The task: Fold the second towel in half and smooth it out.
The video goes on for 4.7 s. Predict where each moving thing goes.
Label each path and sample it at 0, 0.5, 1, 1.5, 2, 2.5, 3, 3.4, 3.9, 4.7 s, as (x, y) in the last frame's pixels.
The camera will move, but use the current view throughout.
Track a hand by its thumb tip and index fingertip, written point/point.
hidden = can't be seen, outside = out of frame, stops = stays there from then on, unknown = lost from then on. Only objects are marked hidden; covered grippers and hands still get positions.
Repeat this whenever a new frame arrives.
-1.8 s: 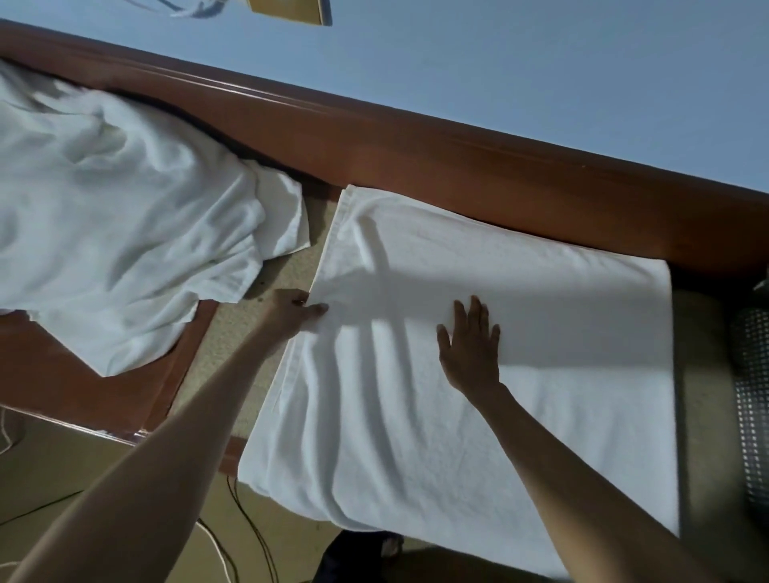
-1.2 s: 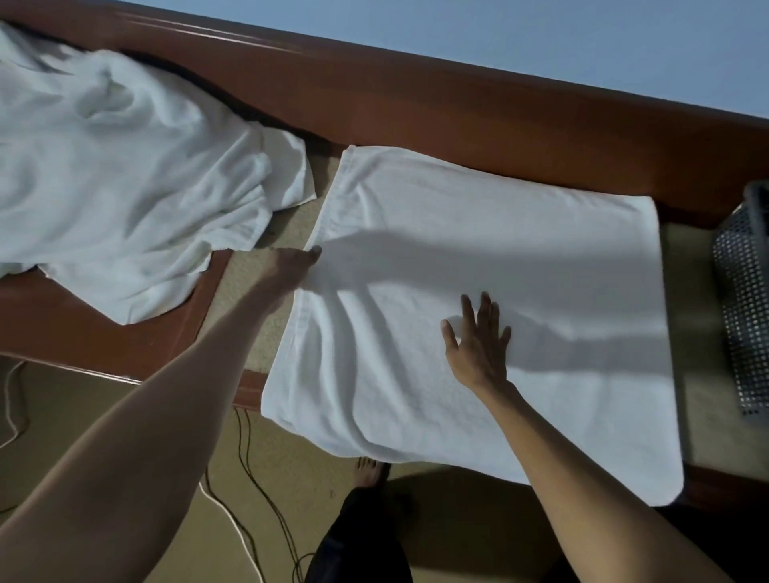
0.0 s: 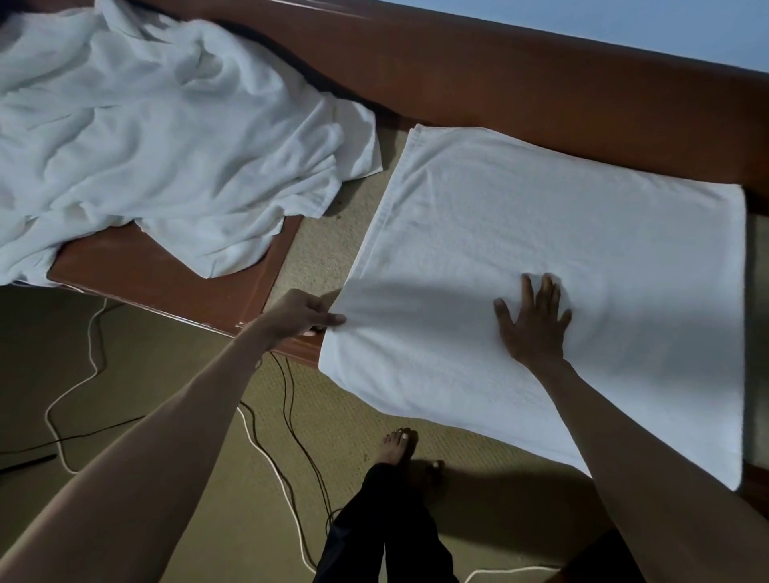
white hotel towel with gold lettering: (547, 301) (549, 299) (551, 296) (548, 297) (544, 293) (546, 288) (538, 294) (533, 296) (513, 279) (512, 258)
left hand: (345, 323)/(323, 329) (322, 348)/(325, 346) (352, 339)/(338, 340) (341, 362)/(331, 359) (334, 382)/(334, 380) (321, 404)/(309, 404) (411, 296)/(408, 257) (436, 252)/(427, 221) (457, 188)/(447, 160) (441, 150)/(424, 121)
right hand: (501, 303)/(527, 279) (500, 302)/(527, 280) (502, 303)/(527, 280) (502, 304)/(526, 280) (502, 304)/(528, 282) (502, 303)/(527, 284) (486, 262)/(503, 238) (494, 246)/(506, 226) (507, 184)/(519, 164) (507, 181)/(521, 162)

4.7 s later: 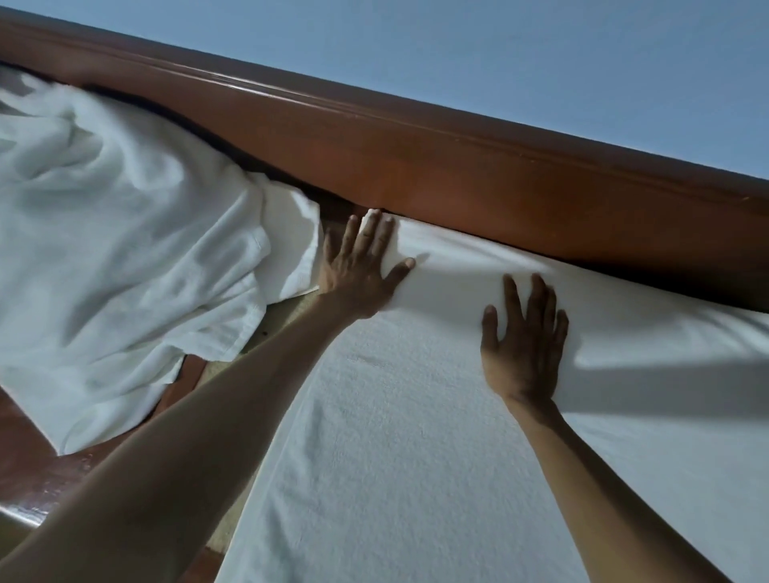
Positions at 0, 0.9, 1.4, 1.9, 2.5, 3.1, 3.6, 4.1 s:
white hotel towel with gold lettering: (505, 427) (538, 474) (550, 524) (547, 536) (552, 540) outside outside (541, 531)
left hand: (407, 260)/(386, 217) (362, 416)/(364, 365) (474, 531)/(461, 470) (495, 541)/(483, 479) (489, 540)/(478, 477) outside/(289, 532) outside outside
right hand: (496, 309)/(516, 280) (496, 336)/(516, 305) (523, 565)/(539, 512) outside outside outside outside outside

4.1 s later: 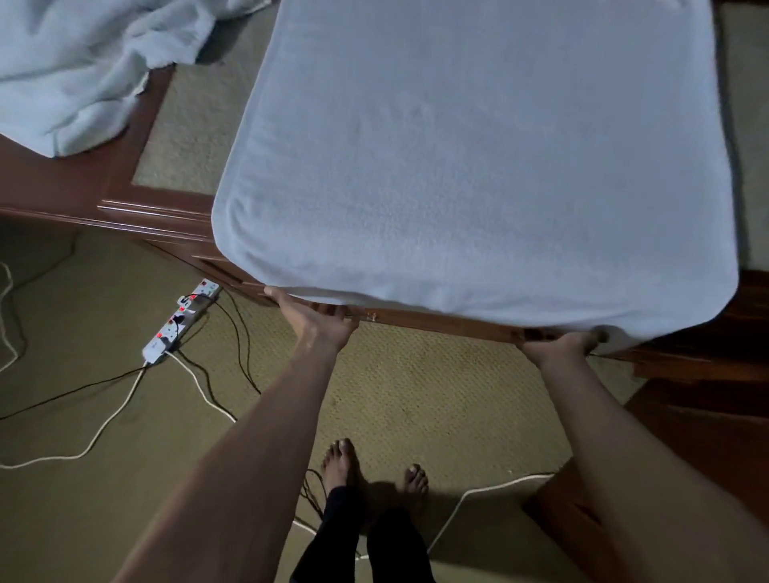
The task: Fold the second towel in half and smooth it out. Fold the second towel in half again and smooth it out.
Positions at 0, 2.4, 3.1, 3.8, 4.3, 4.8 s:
white hotel towel with gold lettering: (481, 156) (495, 95) (485, 98) (487, 91) (490, 99) (491, 100)
left hand: (270, 278)/(321, 283) (289, 13)/(299, 43) (496, 138)/(495, 87) (499, 136)/(496, 88) (498, 135)/(494, 86) (365, 103)/(356, 57)
right hand: (606, 325)/(552, 305) (684, 79)/(675, 100) (548, 142)/(560, 105) (579, 177)/(580, 140) (549, 116)/(558, 99) (532, 118)/(547, 94)

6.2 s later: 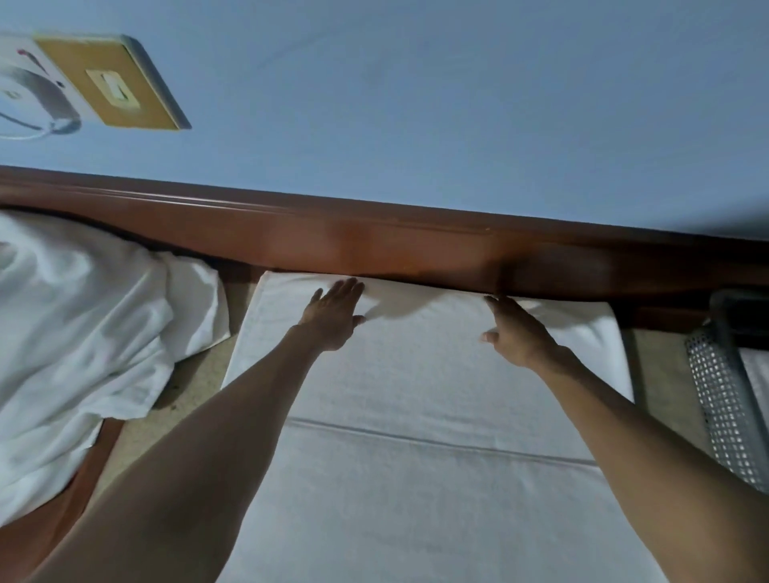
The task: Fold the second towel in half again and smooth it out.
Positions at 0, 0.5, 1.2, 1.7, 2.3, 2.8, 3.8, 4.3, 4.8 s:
white hotel towel with gold lettering: (433, 433) (430, 435) (419, 493) (413, 549) (412, 534) (412, 543) (393, 515) (399, 523) (394, 529)
left hand: (361, 315)/(357, 282) (357, 323)/(352, 309) (319, 378)/(296, 330) (246, 536)/(235, 530) outside outside (491, 493)/(483, 443) stops
right hand: (485, 336)/(487, 297) (506, 339)/(518, 321) (528, 389)/(585, 371) outside/(588, 572) outside outside (644, 473)/(656, 497) (536, 510)/(535, 460) (519, 563)/(534, 507)

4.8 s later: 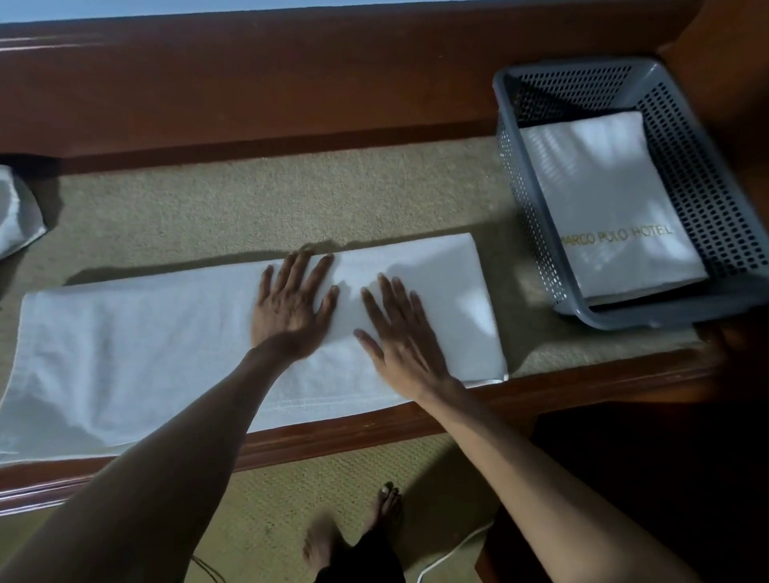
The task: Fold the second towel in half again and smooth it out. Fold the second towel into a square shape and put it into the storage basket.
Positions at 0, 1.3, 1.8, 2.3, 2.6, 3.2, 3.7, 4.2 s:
white hotel towel with gold lettering: (255, 345) (264, 342) (269, 347) (266, 347) (269, 347) (280, 349) (295, 344) (359, 320)
left hand: (332, 288)/(322, 252) (201, 333)/(181, 292) (166, 346)/(145, 305) (113, 316)/(82, 284) (121, 310)/(110, 276) (63, 334)/(29, 337) (72, 324)/(52, 318) (382, 272)/(343, 246)
right hand: (360, 330)/(372, 289) (368, 283)/(381, 255) (252, 305)/(269, 273) (250, 304)/(267, 273) (248, 303)/(267, 274) (246, 304)/(267, 273) (291, 334)/(296, 293) (438, 320)/(439, 282)

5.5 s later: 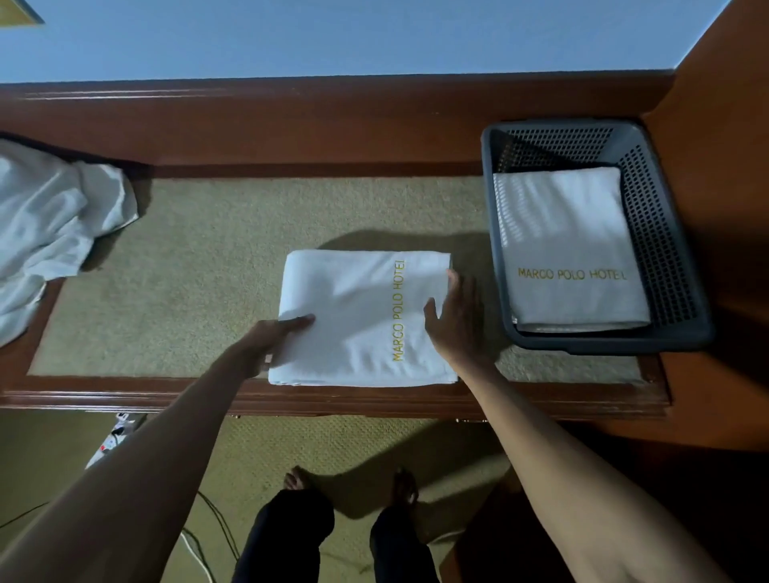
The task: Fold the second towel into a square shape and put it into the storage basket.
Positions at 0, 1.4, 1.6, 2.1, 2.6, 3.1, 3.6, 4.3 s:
white hotel towel with gold lettering: (365, 317) (322, 261) (321, 261) (315, 261) (313, 259) (320, 263) (390, 181) (597, 210)
left hand: (315, 324)/(304, 334) (314, 201)/(311, 178) (314, 205)/(306, 180) (296, 289)/(286, 257) (252, 248)/(247, 239) (282, 219)/(281, 222) (350, 121)/(351, 135) (554, 169)/(539, 186)
right hand: (431, 304)/(447, 279) (340, 203)/(352, 183) (335, 208)/(352, 186) (341, 292)/(350, 262) (370, 256)/(377, 247) (362, 220)/(375, 231) (437, 105)/(454, 124) (651, 149)/(669, 165)

